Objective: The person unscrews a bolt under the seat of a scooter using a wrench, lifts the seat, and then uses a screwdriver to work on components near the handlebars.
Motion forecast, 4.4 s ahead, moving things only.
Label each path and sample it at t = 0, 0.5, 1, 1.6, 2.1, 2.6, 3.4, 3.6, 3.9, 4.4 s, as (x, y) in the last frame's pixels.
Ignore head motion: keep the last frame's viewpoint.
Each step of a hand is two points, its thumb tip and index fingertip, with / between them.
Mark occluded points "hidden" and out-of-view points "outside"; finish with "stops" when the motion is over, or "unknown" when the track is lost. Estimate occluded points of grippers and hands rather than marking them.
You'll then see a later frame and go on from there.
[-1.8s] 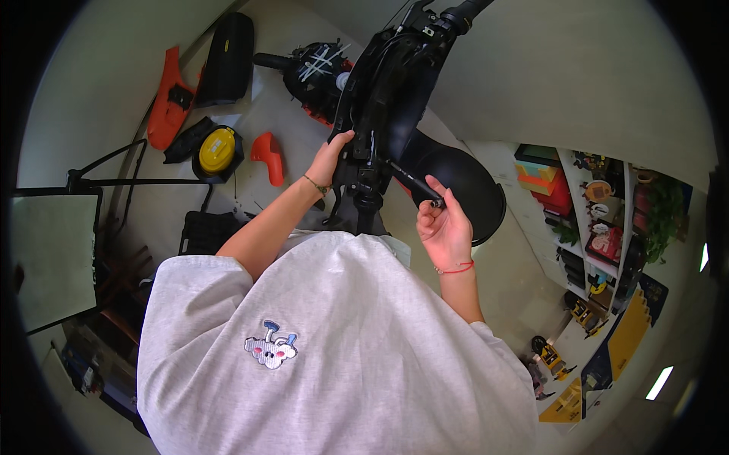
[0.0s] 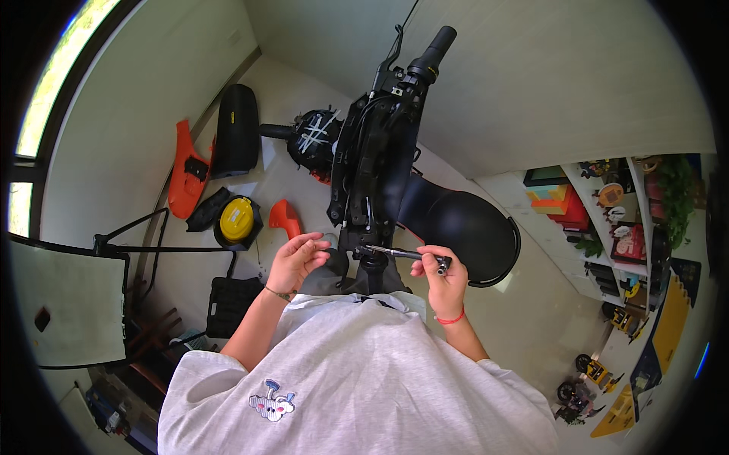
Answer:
black socket screwdriver: (409, 255) (391, 271) (382, 272) (372, 275) (372, 251) (367, 243) (362, 256) (367, 247) (370, 252) (372, 249)
small silver screw: hidden (354, 245) (352, 243) (353, 244) (358, 223) (351, 218) stops
left hand: (309, 242)/(319, 238) (348, 232)/(353, 246) (347, 230)/(354, 243) (350, 230)/(355, 245) (353, 228)/(365, 224) (354, 227)/(373, 226) (352, 221)/(364, 236) (354, 220)/(373, 232) (358, 223)/(360, 245) (358, 223)/(362, 241)
right hand: (427, 255)/(421, 251) (400, 281)/(404, 270) (386, 285)/(390, 272) (378, 295)/(376, 279) (377, 268)/(378, 253) (369, 253)/(371, 238) (364, 254)/(358, 244) (369, 245)/(367, 239) (370, 252)/(361, 240) (372, 245)/(364, 236)

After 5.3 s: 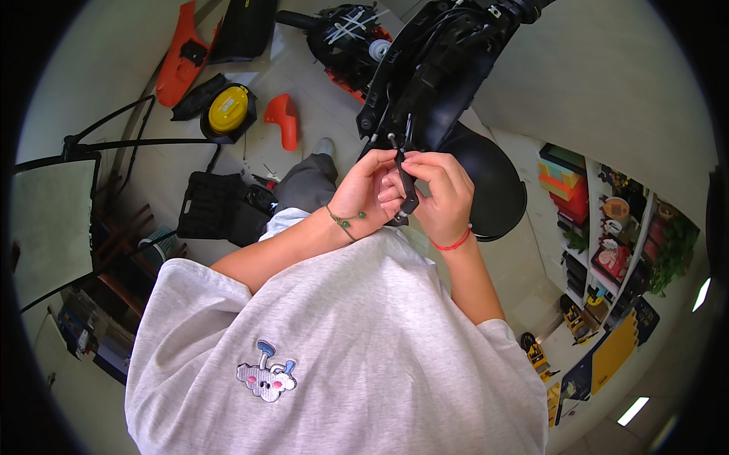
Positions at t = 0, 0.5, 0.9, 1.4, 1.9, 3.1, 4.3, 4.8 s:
left hand: (392, 141)/(396, 167) (387, 143)/(393, 165) (388, 141)/(386, 169) (394, 145)/(390, 171) (388, 143)/(391, 167) (392, 146)/(394, 164) (400, 150)/(407, 173) (404, 201)/(404, 212)
right hand: (407, 174)/(408, 164) (400, 179)/(403, 163) (403, 176)/(403, 163) (404, 179)/(403, 165) (405, 174)/(401, 167) (401, 179)/(406, 162) (395, 208)/(411, 206) (424, 202)/(427, 201)

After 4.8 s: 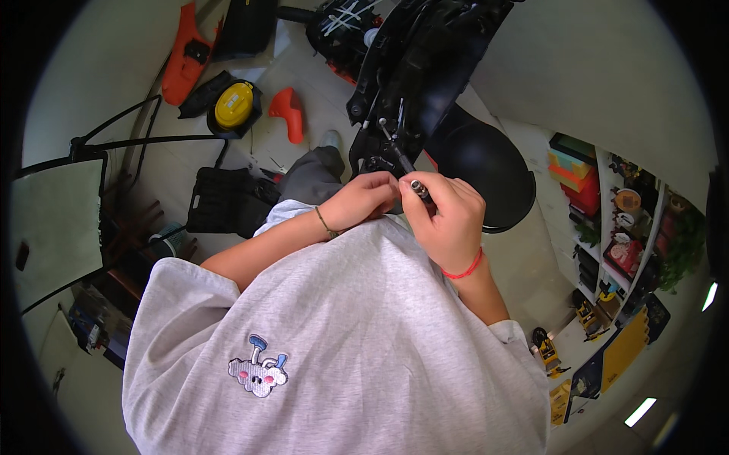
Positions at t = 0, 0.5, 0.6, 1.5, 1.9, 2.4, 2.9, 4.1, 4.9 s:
black socket screwdriver: (406, 165) (476, 152) (485, 133) (535, 136) (551, 121) (564, 98) hidden hidden (543, 83)
small silver screw: hidden hidden hidden hidden (503, 85) (482, 81) hidden hidden hidden
left hand: (400, 188)/(401, 200) (412, 221)/(408, 216) (403, 216)/(401, 213) (459, 162)/(465, 164) (502, 74)/(517, 77) (479, 68)/(490, 74) (480, 83)/(486, 92) outside outside
right hand: (415, 187)/(418, 185) (489, 180)/(495, 167) (497, 167)/(503, 155) (545, 166)/(549, 157) (565, 153)/(569, 146) (580, 127)/(581, 122) (473, 52)/(465, 49) (462, 62)/(460, 55) (541, 94)/(538, 88)

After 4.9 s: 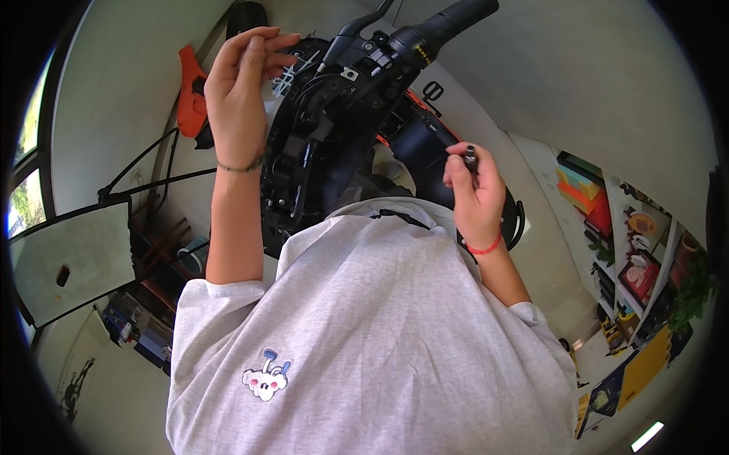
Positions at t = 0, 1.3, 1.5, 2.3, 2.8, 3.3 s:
black socket screwdriver: (458, 146) (437, 193) (431, 191) (429, 172) (411, 148) (401, 139)
small silver screw: hidden (382, 143) (383, 141) (392, 122) (378, 108) (374, 103)
left hand: (261, 46)/(283, 37) (375, 124)/(400, 122) (376, 122)/(400, 121) (384, 115)/(413, 111) (375, 112)/(404, 96) (312, 92)/(332, 91)
right hand: (452, 161)/(451, 153) (458, 223)/(461, 215) (453, 222)/(458, 214) (436, 197)/(440, 174) (423, 175)/(423, 154) (407, 165)/(411, 141)

